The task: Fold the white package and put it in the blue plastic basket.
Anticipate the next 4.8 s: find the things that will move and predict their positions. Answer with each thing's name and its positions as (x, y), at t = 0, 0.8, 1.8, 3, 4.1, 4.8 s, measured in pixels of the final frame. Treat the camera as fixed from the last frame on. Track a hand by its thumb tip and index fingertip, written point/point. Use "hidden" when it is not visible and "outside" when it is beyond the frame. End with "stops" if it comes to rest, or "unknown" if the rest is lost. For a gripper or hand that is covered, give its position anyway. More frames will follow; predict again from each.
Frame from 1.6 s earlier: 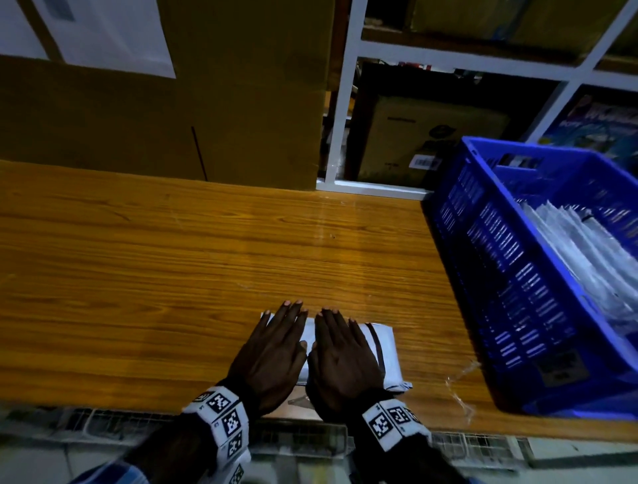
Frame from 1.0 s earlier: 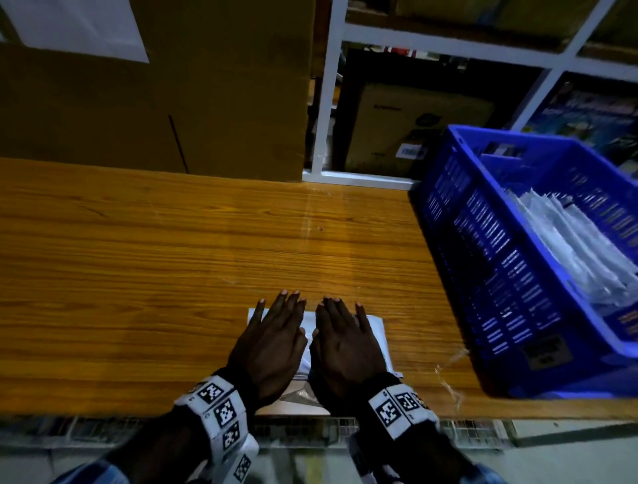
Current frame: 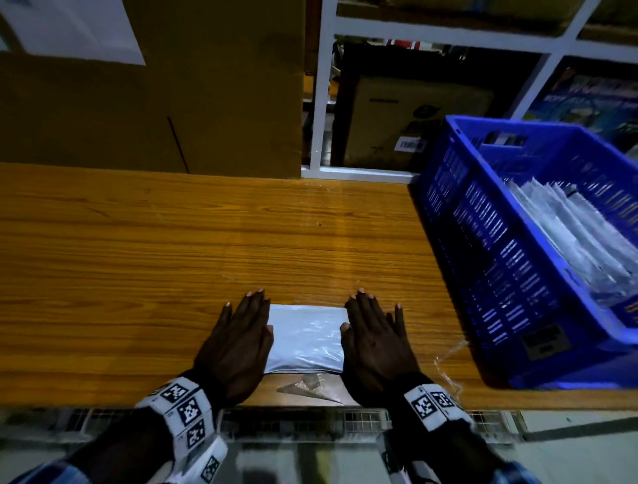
white plastic package: (307, 339) (305, 340) (315, 341) (320, 345) stops
left hand: (276, 329)/(273, 297) (266, 335)/(260, 302) (273, 346)/(263, 306) (265, 378)/(283, 342) (297, 334)/(292, 311) (323, 337)/(320, 314)
right hand: (344, 327)/(345, 296) (351, 332)/(354, 301) (368, 338)/(376, 307) (348, 376)/(348, 355) (315, 341)/(318, 310) (341, 332)/(343, 318)

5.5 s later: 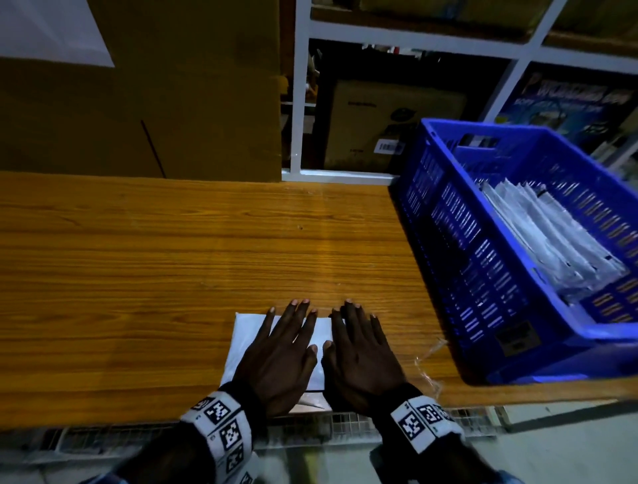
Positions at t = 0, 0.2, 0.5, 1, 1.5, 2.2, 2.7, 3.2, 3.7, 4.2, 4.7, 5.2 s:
white plastic package: (302, 352) (304, 352) (304, 353) (297, 353) (303, 354) (299, 352) (323, 278) (620, 114) outside outside (616, 189) (636, 180)
left hand: (311, 344)/(309, 317) (298, 341)/(297, 319) (299, 345)/(300, 315) (253, 349)/(246, 323) (288, 353)/(288, 320) (241, 387)/(263, 332) (267, 256)/(282, 239) (525, 68)/(567, 31) outside (588, 140)/(602, 136) (579, 177)/(551, 182) (578, 207)/(558, 227)
right hand: (325, 340)/(334, 315) (307, 350)/(312, 323) (308, 350)/(312, 319) (334, 343)/(350, 309) (311, 352)/(320, 324) (348, 393)/(342, 340) (386, 311)/(378, 278) outside outside outside outside outside

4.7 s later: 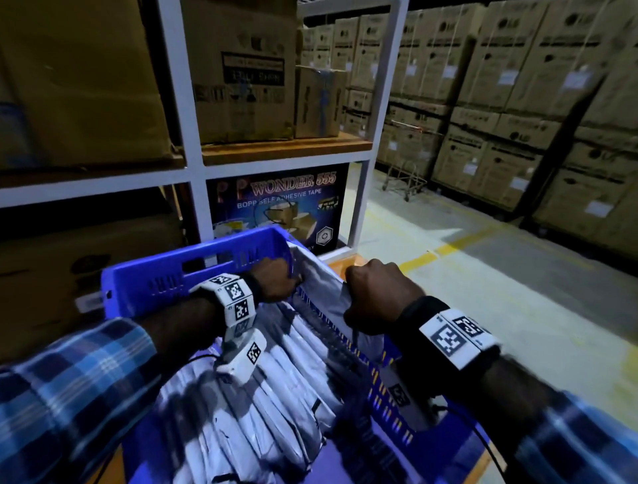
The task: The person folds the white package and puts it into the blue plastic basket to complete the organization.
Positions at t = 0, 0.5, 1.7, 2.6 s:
white plastic package: (327, 291) (327, 288) (302, 313) (318, 332)
left hand: (302, 279)/(285, 287) (309, 316)/(307, 338) (309, 343)/(300, 341) (314, 322)/(309, 317)
right hand: (345, 310)/(354, 289) (344, 309)/(352, 287) (316, 350)/(319, 332) (320, 350)/(323, 343)

